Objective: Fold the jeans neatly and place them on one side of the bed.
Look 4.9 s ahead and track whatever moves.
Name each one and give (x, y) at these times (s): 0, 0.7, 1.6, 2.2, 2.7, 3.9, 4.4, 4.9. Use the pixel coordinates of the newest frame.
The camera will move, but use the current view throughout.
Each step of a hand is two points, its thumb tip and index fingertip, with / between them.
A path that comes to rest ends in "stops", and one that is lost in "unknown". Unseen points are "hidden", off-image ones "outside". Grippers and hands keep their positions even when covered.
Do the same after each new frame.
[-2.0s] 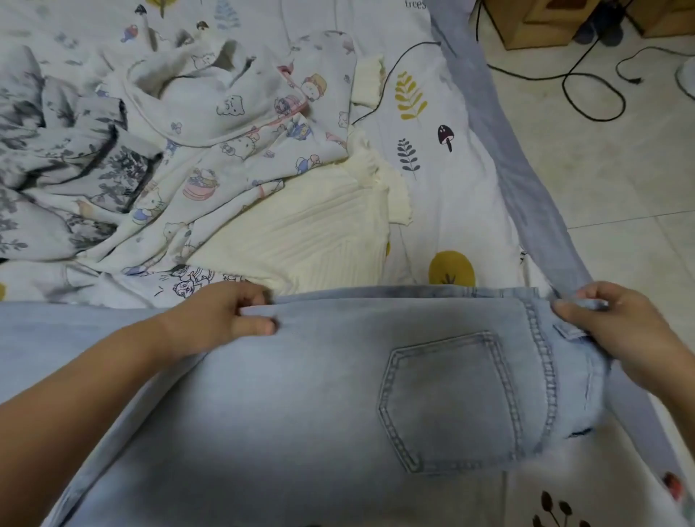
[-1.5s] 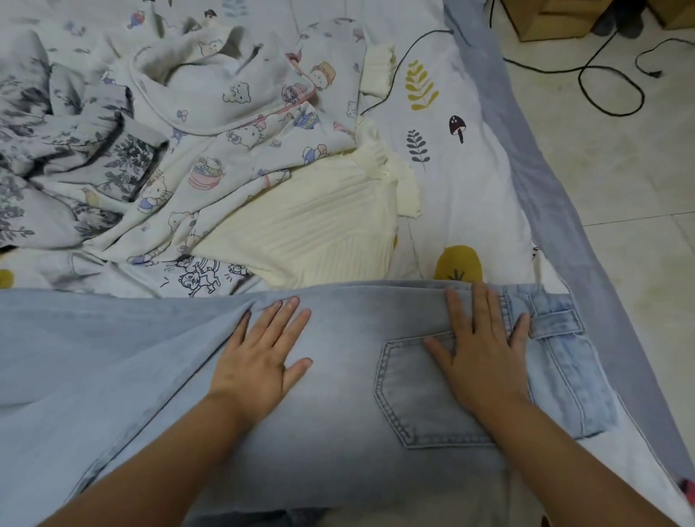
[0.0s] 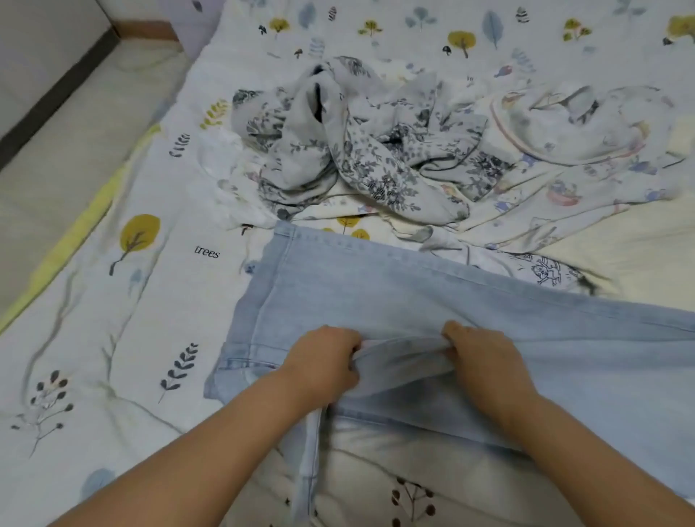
light blue jeans: (500, 353) (418, 336) (423, 330) (448, 343) (467, 353) (439, 373) (556, 382) (555, 387)
left hand: (355, 360)/(352, 353) (282, 246)/(269, 251) (231, 327)/(221, 338) (225, 361)/(211, 385) (228, 360)/(217, 374) (234, 328)/(248, 308) (506, 347)/(522, 318) (432, 403)/(434, 361)
right hand: (459, 357)/(448, 344) (438, 261)/(453, 250) (377, 436)/(374, 377) (433, 463)/(410, 409) (433, 449)/(430, 431) (421, 366)/(431, 332) (546, 350)/(525, 343) (517, 374)/(522, 369)

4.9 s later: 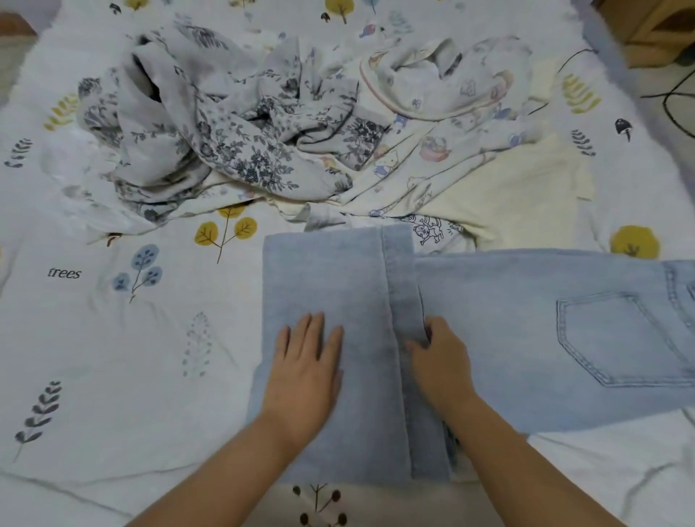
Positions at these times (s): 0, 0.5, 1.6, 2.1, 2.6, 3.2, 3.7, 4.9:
light blue jeans: (445, 342) (446, 344) (445, 351) (455, 351) (458, 353) (443, 349) (496, 340) (399, 359)
left hand: (330, 386)/(329, 343) (310, 329)/(283, 325) (281, 334)/(270, 341) (303, 293)/(294, 298) (380, 337)/(343, 307) (457, 381)/(419, 378) (440, 357)/(426, 318) (292, 364)/(265, 334)
right hand: (408, 338)/(412, 331) (465, 349)/(481, 331) (416, 380)/(438, 354) (485, 354)/(485, 322) (466, 370)/(478, 332) (685, 350)/outside (591, 319)/(641, 323) (430, 431)/(437, 397)

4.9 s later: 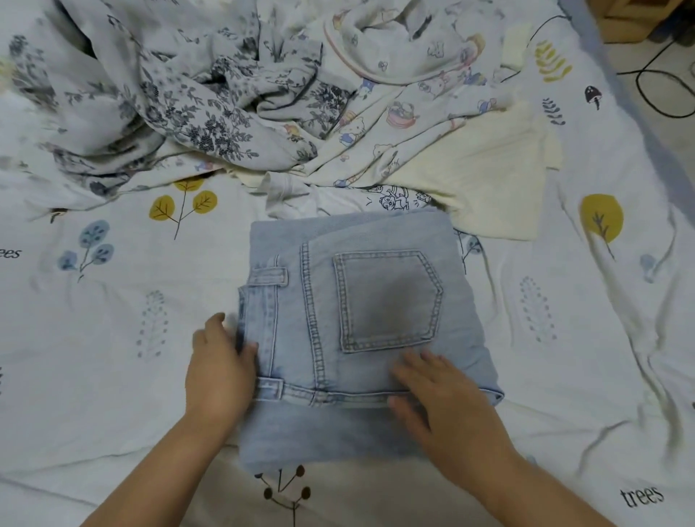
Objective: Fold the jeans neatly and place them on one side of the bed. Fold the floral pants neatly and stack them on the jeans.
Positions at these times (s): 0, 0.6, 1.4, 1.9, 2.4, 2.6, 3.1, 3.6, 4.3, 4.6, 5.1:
light blue jeans: (364, 331) (363, 334) (341, 348) (56, 425) outside outside outside outside stops
grey floral pants: (179, 92) (179, 92) (179, 92) (179, 92) (179, 92) (179, 92) (179, 92) (179, 92) (179, 92) (179, 92) (223, 115)
left hand: (253, 340)/(224, 310) (323, 318)/(298, 277) (259, 327)/(208, 282) outside outside outside outside outside outside outside (33, 119)/(30, 102)
right hand: (393, 400)/(401, 367) (420, 337)/(445, 293) (415, 311)/(434, 296) (166, 334)/(177, 302) outside outside outside outside outside (72, 179)/(81, 172) (72, 47)/outside

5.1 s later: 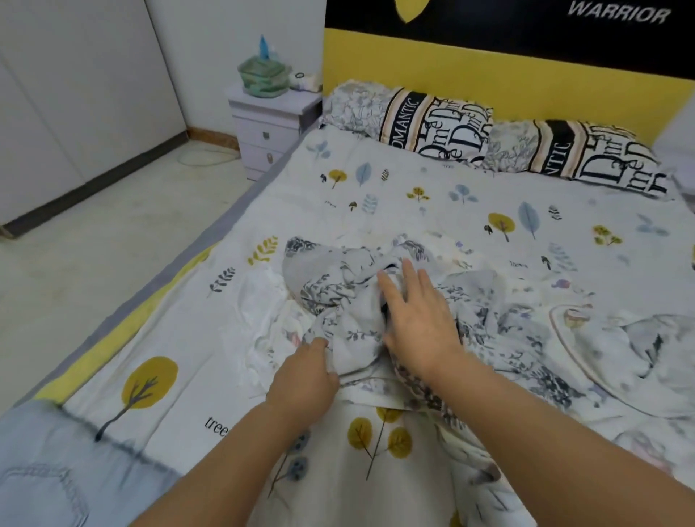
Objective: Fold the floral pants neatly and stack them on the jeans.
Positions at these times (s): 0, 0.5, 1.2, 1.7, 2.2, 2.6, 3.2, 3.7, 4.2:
grey floral pants: (402, 315) (419, 330) (441, 301) (469, 282) (411, 293) (422, 323) (537, 362) (527, 393) (498, 452)
left hand: (333, 362)/(329, 338) (330, 366)/(327, 336) (367, 304)/(216, 231) unknown
right hand: (388, 321)/(383, 261) (381, 317)/(381, 302) unknown

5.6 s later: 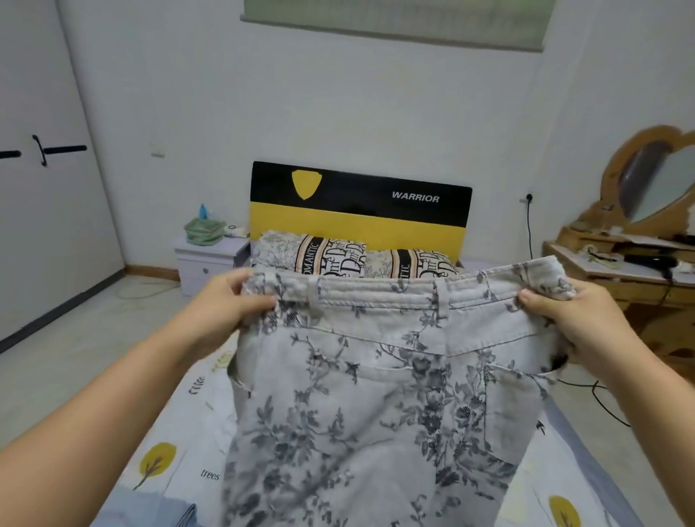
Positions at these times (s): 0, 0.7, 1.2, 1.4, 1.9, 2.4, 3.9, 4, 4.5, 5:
grey floral pants: (380, 397) (385, 377) (407, 367) (391, 362) (403, 383) (420, 386) (526, 462) (539, 488) outside outside
left hand: (277, 304)/(278, 291) (387, 264)/(384, 265) (322, 243)/(339, 246) (361, 298)/(385, 286) (446, 320)/(446, 276) (325, 289)/(325, 289) (463, 248)/(460, 257) (486, 323)/(474, 308) (540, 409)/(540, 408) (558, 425)/(559, 428)
right hand: (512, 297)/(513, 290) (408, 288)/(407, 287) (429, 315)/(425, 277) (430, 316)/(436, 270) (412, 300)/(433, 280) (514, 286)/(531, 289) outside outside outside outside

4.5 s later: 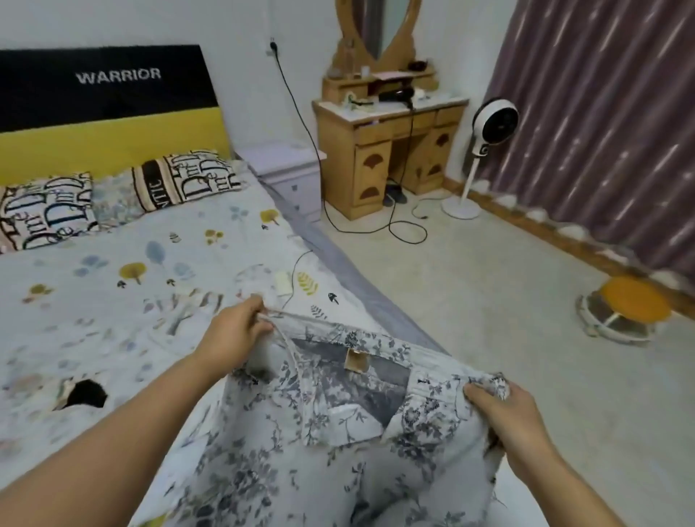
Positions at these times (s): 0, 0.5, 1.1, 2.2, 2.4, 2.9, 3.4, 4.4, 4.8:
grey floral pants: (342, 440) (379, 399) (374, 415) (367, 408) (328, 490) (328, 490) (328, 490) outside outside
left hand: (266, 321)/(258, 325) (327, 303)/(328, 305) (400, 376)/(406, 360) (316, 331)/(314, 339) (342, 344)/(330, 333) (350, 393)/(341, 369) (270, 480)/(270, 478) outside outside
right hand: (460, 387)/(465, 384) (466, 386)/(465, 382) (429, 380)/(430, 371) (400, 340)/(412, 346) (395, 353)/(405, 336) (384, 366)/(391, 342) (326, 476)/(326, 450) outside (47, 465)/(49, 479)

